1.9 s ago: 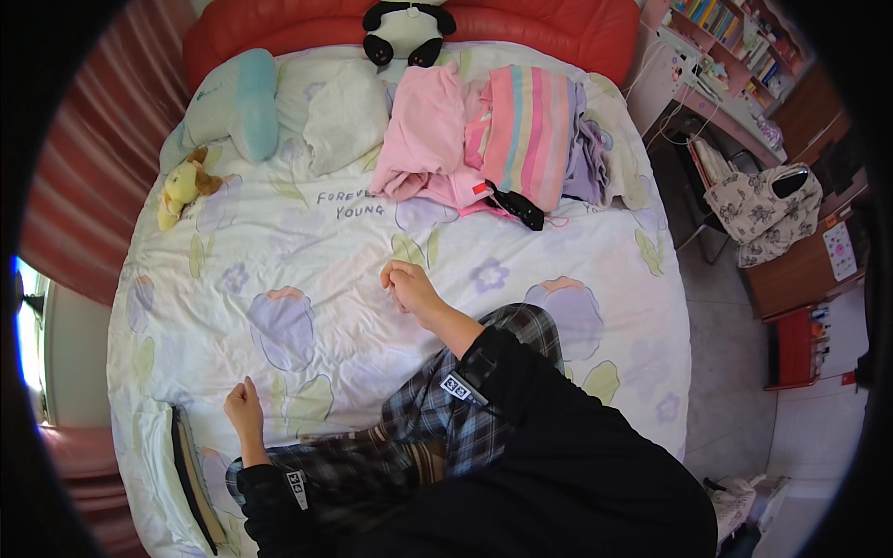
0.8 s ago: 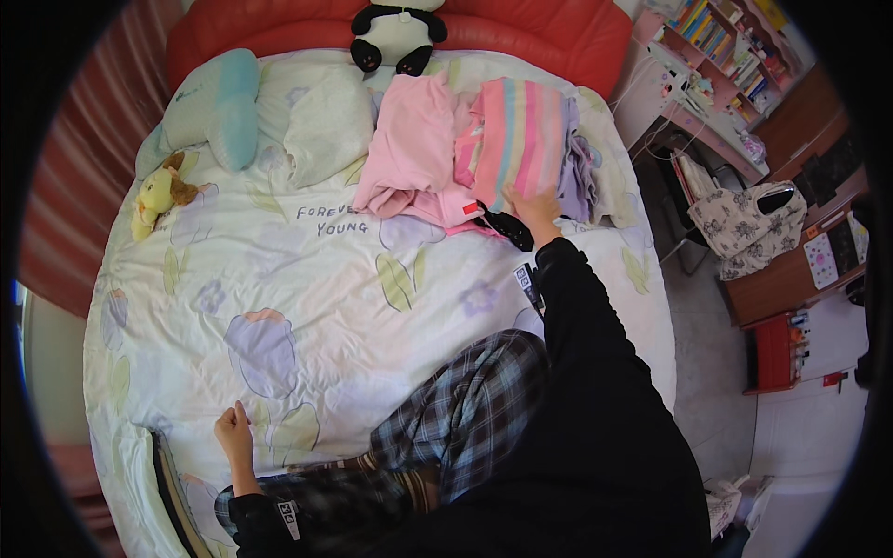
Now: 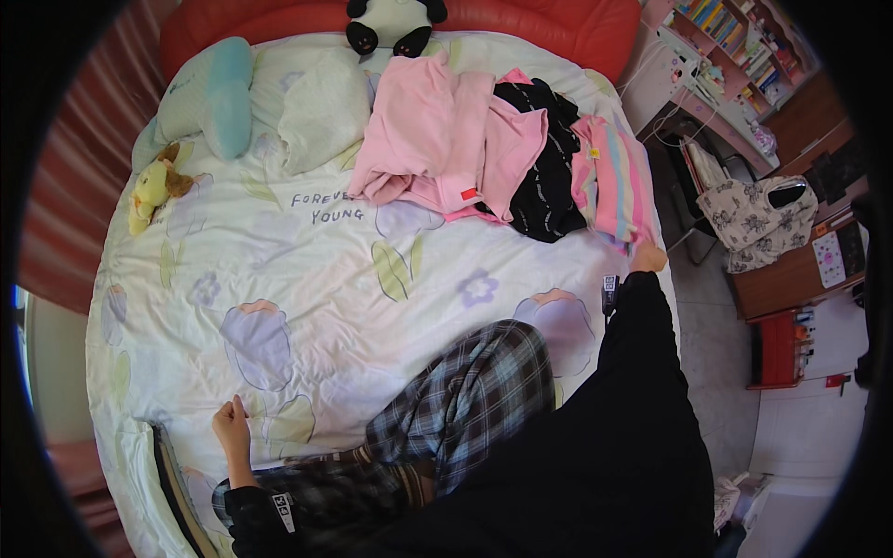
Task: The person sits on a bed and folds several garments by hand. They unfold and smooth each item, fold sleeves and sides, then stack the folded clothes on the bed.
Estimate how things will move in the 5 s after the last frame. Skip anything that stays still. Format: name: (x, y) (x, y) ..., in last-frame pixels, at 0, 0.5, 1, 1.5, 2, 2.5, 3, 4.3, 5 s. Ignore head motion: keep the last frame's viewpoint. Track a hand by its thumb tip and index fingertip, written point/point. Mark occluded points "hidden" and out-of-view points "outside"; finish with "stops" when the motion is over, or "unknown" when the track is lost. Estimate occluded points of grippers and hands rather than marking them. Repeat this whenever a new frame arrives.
pink pastel-striped garment: (613, 179) (610, 185) (617, 188) (664, 204) (671, 238) (653, 176) (596, 126) (459, 123) (459, 123)
navy and light blue garment: hidden hidden hidden hidden hidden hidden hidden (570, 182) (583, 123)
left hand: (233, 396)/(239, 421) (237, 396)/(243, 419) (239, 395)/(244, 416) (240, 391)/(247, 411) (242, 388)/(247, 405) (259, 388)/(263, 399) (250, 392)/(254, 409) (254, 411)/(256, 430) (251, 386)/(251, 403)
right hand: (644, 238)/(644, 249) (625, 237)/(620, 246) (641, 238)/(644, 239) (710, 219)/(715, 212) (722, 227)/(726, 220) (719, 161)/(714, 155) (673, 75)/(676, 66) (563, 200)/(575, 197) (595, 104)/(595, 108)

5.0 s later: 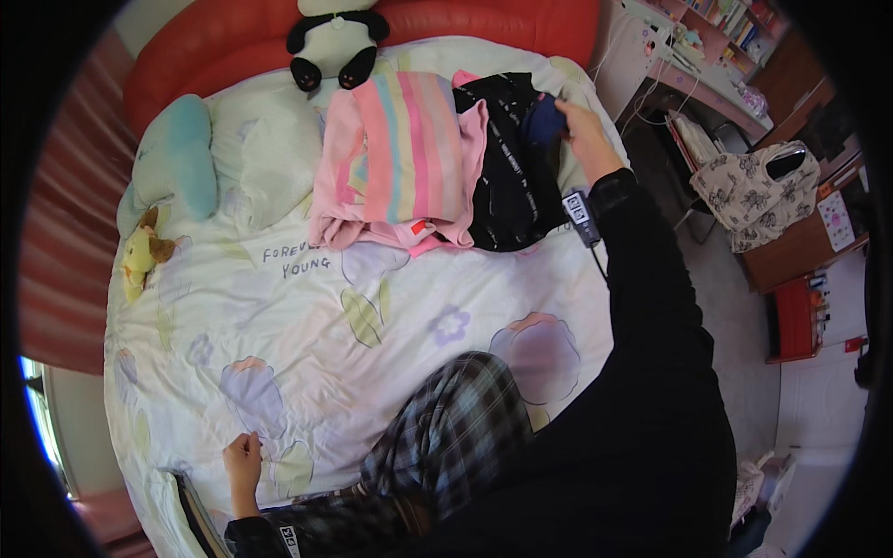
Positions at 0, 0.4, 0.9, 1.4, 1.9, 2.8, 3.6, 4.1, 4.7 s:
navy and light blue garment: (544, 123) (541, 133) (160, 221) (148, 339) (172, 368) (180, 515) outside outside outside
gray cartoon shirt with navy sleeves: hidden (661, 38) hidden (101, 463) (240, 405) (350, 393) (364, 374) (358, 374) (165, 513)
left hand: (253, 435)/(256, 449) (234, 431)/(237, 427) (206, 464)/(142, 412) (111, 438)/(106, 434) (70, 447)/(66, 439) (85, 427)/(83, 424) unknown

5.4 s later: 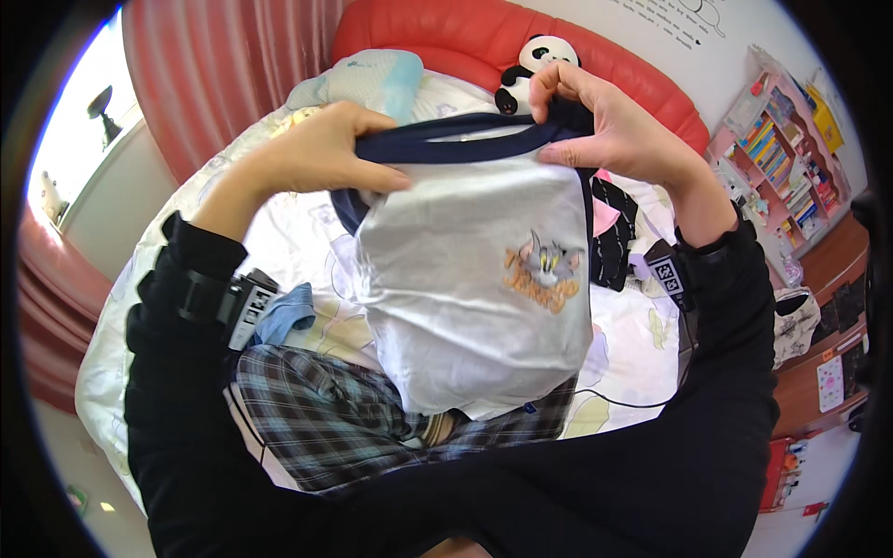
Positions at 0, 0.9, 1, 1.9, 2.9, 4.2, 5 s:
gray cartoon shirt with navy sleeves: (474, 265) (585, 184) (608, 202) (425, 101) (417, 305) (388, 269) (394, 273)
left hand: (406, 185)/(399, 165) (190, 71)/(192, 81) (257, 96)/(259, 91) outside (316, 200)/(313, 204) (325, 295)/(311, 285) (335, 313)/(325, 316)
right hand: (545, 154)/(546, 116) (655, 58)/(640, 52) (646, 50)/(630, 43) outside (518, 179)/(521, 185) (462, 290)/(462, 279) (474, 294)/(477, 283)

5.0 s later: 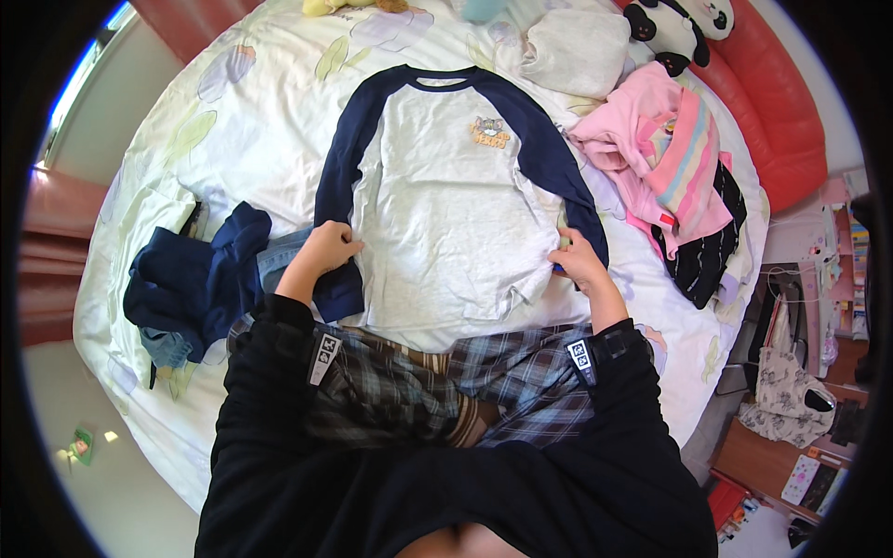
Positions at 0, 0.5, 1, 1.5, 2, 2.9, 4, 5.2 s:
gray cartoon shirt with navy sleeves: (449, 202) (449, 187) (445, 199) (451, 205) (453, 209) (457, 213) (465, 221) (471, 220)
left hand: (360, 247)/(348, 246) (337, 216)/(332, 225) (366, 263)/(353, 260) (353, 279)/(336, 274) (327, 237)/(308, 222) (336, 202)/(335, 184) (370, 275)/(364, 224) (372, 270)/(364, 225)
right hand: (547, 256)/(552, 238) (573, 238)/(577, 243) (554, 277)/(558, 261) (564, 291)/(573, 292) (590, 253)/(601, 258) (665, 222)/(666, 230) (638, 255)/(640, 259) (694, 207)/(710, 196)

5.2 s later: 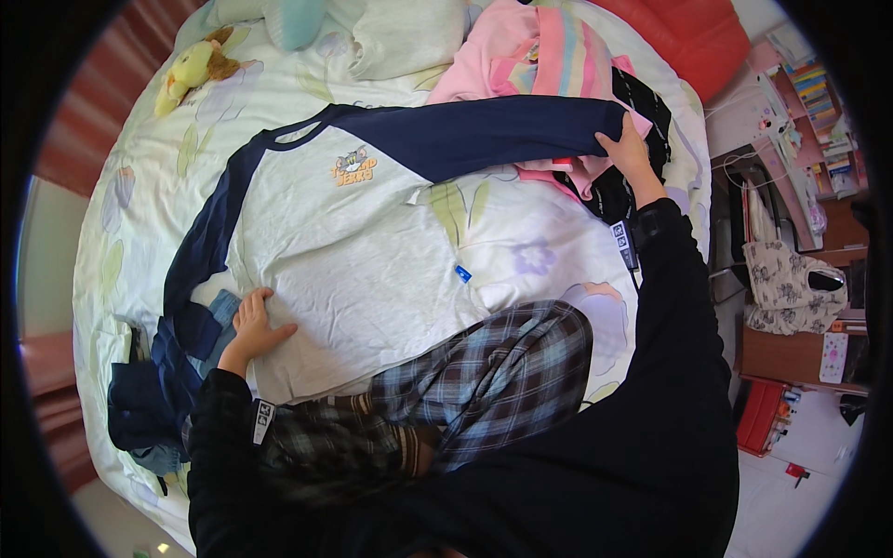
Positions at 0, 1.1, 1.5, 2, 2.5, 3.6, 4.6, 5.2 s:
gray cartoon shirt with navy sleeves: (349, 251) (339, 247) (314, 259) (323, 256) (337, 252) (349, 252) (346, 256) (329, 255)
left hand: (290, 330)/(267, 292) (426, 349)/(439, 327) (425, 378)/(438, 359) (361, 360)/(358, 337) (309, 308)/(294, 301) (323, 173)/(311, 145) (317, 267)/(302, 246) (205, 319)/(186, 336)
right hand: (597, 130)/(614, 110) (605, 78)/(605, 74) (480, 25)/(482, 16) (391, 214)/(391, 198) (425, 206)/(423, 179) (417, 219)/(424, 205) (419, 206)/(431, 202) (428, 201)/(436, 200)

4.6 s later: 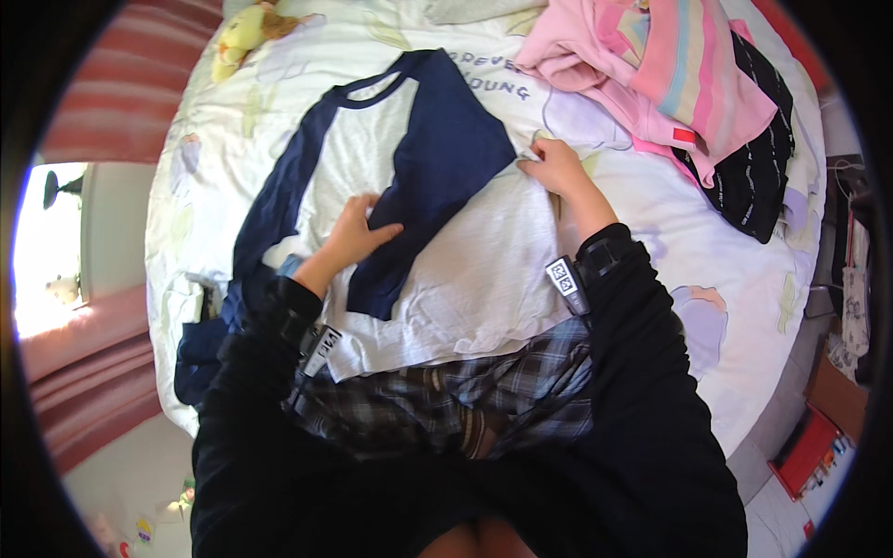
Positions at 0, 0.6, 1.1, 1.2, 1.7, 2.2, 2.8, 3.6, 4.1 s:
gray cartoon shirt with navy sleeves: (433, 216) (414, 214) (417, 210) (417, 211) (414, 212) (419, 206) (425, 212) stops
left hand: (400, 229)/(385, 204) (279, 279)/(259, 295) (223, 279)/(228, 281) (186, 278)/(191, 270) (156, 261)/(155, 265) (382, 317)/(397, 273) (344, 230)/(315, 190) (318, 221)/(315, 195) (322, 133)/(319, 133)
right hand: (517, 166)/(531, 161) (528, 160)/(537, 158) (527, 160)/(538, 159) (527, 159)/(539, 160) (527, 159)/(538, 160) (527, 160)/(536, 160) (525, 158)/(537, 149) (504, 209)/(514, 196) (456, 73)/(474, 68)

